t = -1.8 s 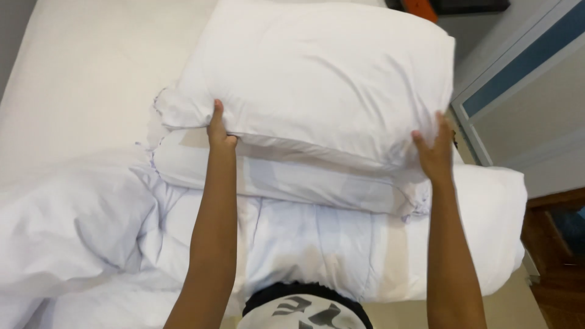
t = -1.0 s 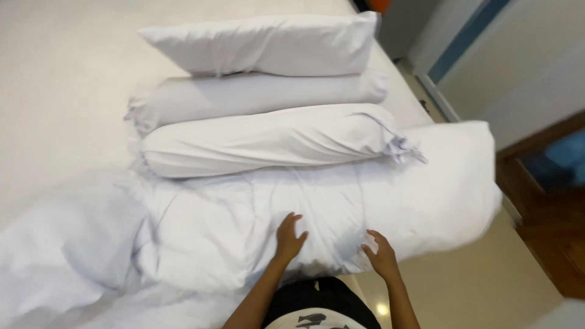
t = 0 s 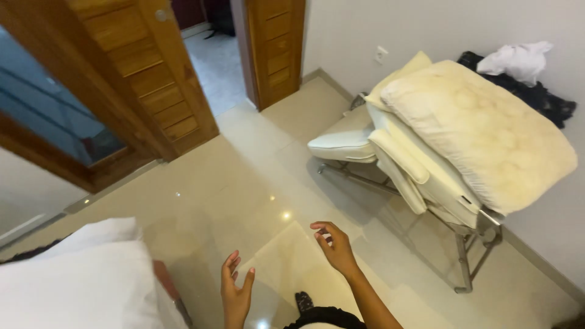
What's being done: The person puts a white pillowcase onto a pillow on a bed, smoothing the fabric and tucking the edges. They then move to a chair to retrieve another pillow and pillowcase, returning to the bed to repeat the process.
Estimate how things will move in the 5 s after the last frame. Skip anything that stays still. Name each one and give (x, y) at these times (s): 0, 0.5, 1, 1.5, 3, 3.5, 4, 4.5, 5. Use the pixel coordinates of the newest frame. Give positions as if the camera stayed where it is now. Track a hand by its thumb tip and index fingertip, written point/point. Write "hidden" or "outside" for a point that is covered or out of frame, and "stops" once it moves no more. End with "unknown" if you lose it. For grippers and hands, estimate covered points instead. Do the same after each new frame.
stained yellowish pillow: (480, 133) (480, 133) (480, 133) (480, 133) (469, 86) (342, 166) outside outside outside
white pillowcase: (517, 60) (517, 60) (517, 60) (517, 60) (354, 124) (319, 191) outside outside hidden
left hand: (254, 272)/(237, 254) (321, 221)/(322, 205) (370, 176)/(371, 167) (350, 175)/(349, 170) (326, 141)/(319, 138) (306, 205)/(304, 203) outside outside outside
right hand: (316, 236)/(312, 228) (388, 225)/(386, 220) (422, 198)/(421, 195) (478, 100)/(490, 99) (522, 80)/(526, 90) unknown

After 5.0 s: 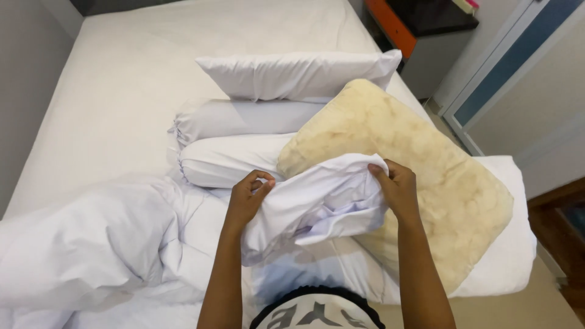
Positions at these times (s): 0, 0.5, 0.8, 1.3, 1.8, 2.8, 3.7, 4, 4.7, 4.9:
white pillowcase: (315, 203) (281, 149) (314, 167) (323, 152) (348, 167) (270, 169) (276, 175) (266, 177) (249, 143) (255, 155)
left hand: (273, 184)/(272, 180) (221, 161)/(221, 156) (316, 240)/(307, 214) (327, 207)/(305, 164) (305, 166)/(312, 161) (231, 178)/(233, 161) (271, 182)/(272, 186) (246, 170)/(249, 176) (199, 167)/(194, 157) (201, 166)/(185, 148)
right hand: (372, 167)/(369, 169) (356, 123)/(361, 124) (309, 210)/(324, 200) (320, 212)/(330, 200) (405, 204)/(418, 196) (297, 201)/(310, 210) (313, 159)/(331, 163) (305, 193)/(315, 196) (333, 108)/(336, 106) (323, 122)/(330, 98)

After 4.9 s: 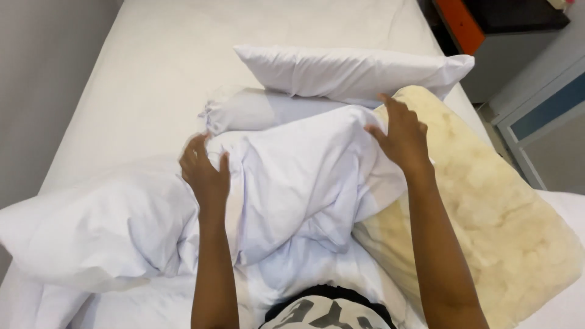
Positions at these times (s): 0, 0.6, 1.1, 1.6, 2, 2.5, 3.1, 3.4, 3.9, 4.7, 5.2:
white pillowcase: (302, 181) (295, 188) (343, 178) (334, 180) (342, 183) (351, 184) (296, 134) (300, 144) (310, 167) (309, 189) (309, 201)
left hand: (231, 155)/(217, 135) (377, 206)/(364, 191) (334, 224)/(333, 220) (348, 234)/(337, 237) (350, 238)/(351, 242) (279, 218)/(260, 201) (307, 246)/(296, 226) (295, 231)/(289, 215) (275, 205)/(271, 205) (214, 224)/(205, 222) (217, 261)/(227, 255)
right hand: (372, 125)/(386, 97) (389, 135)/(387, 145) (447, 134)/(476, 121) (368, 247)/(378, 251) (422, 248)/(418, 239) (424, 212)/(462, 208) (330, 51)/(330, 34) (343, 155)/(348, 136) (348, 216)/(351, 220) (406, 254)/(408, 243) (385, 274)/(394, 251)

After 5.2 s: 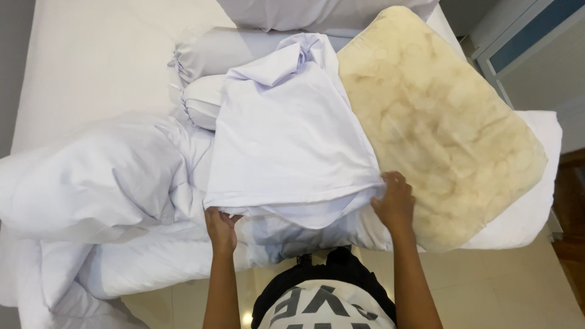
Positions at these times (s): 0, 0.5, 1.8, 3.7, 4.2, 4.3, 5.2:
stained yellowish pillow: (434, 128) (434, 128) (434, 128) hidden (383, 203) (385, 193) (390, 184)
white pillowcase: (292, 137) (291, 137) (298, 148) (305, 126) (296, 87) (299, 82) (305, 88)
left hand: (207, 205)/(216, 199) (254, 201)/(234, 193) (205, 224)/(198, 219) (293, 194)/(292, 193) (317, 106)/(319, 110) (312, 100)/(316, 102) (282, 105)/(275, 110)
right hand: (370, 199)/(378, 176) (348, 187)/(345, 178) (408, 208)/(408, 212) unknown

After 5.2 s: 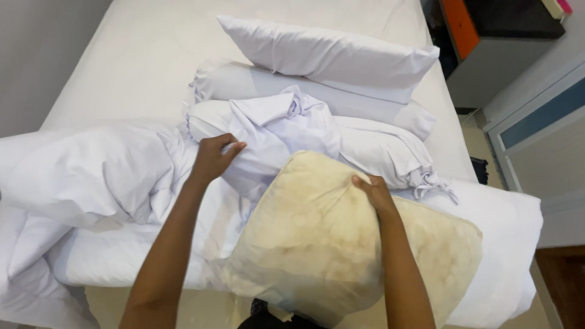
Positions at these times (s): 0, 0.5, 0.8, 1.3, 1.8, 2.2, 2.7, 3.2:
stained yellowish pillow: (352, 242) (379, 213) (375, 221) (360, 209) (386, 243) (339, 255) (337, 249) (317, 235)
white pillowcase: (279, 135) (261, 145) (252, 153) (256, 148) (269, 151) (276, 144) (278, 152) (282, 149)
left hand: (247, 147)/(241, 150) (217, 216)/(207, 202) (254, 211)/(257, 198) (248, 201)/(249, 189) (291, 178)/(291, 174) (340, 144)/(343, 145) (339, 216)/(339, 202) (268, 204)/(252, 181)
right hand: (353, 178)/(355, 184) (429, 152)/(433, 149) (296, 194)/(297, 171) (298, 226)/(295, 206) outside outside (322, 268)/(334, 267) (300, 235)/(320, 234)

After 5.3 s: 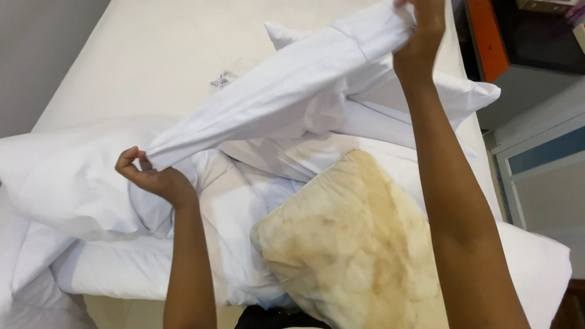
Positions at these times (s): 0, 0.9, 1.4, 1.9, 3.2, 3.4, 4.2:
stained yellowish pillow: (370, 251) (370, 251) (370, 251) (370, 251) (370, 251) (370, 251) (423, 288)
white pillowcase: (288, 91) (279, 146) (266, 79) (278, 137) (310, 157) (310, 165) (299, 162)
left hand: (170, 157)/(143, 151) (216, 186)/(215, 174) (196, 155)/(194, 146) (254, 217)/(255, 214) (322, 242)/(316, 253) (323, 271)/(316, 278) (287, 244)/(287, 251)

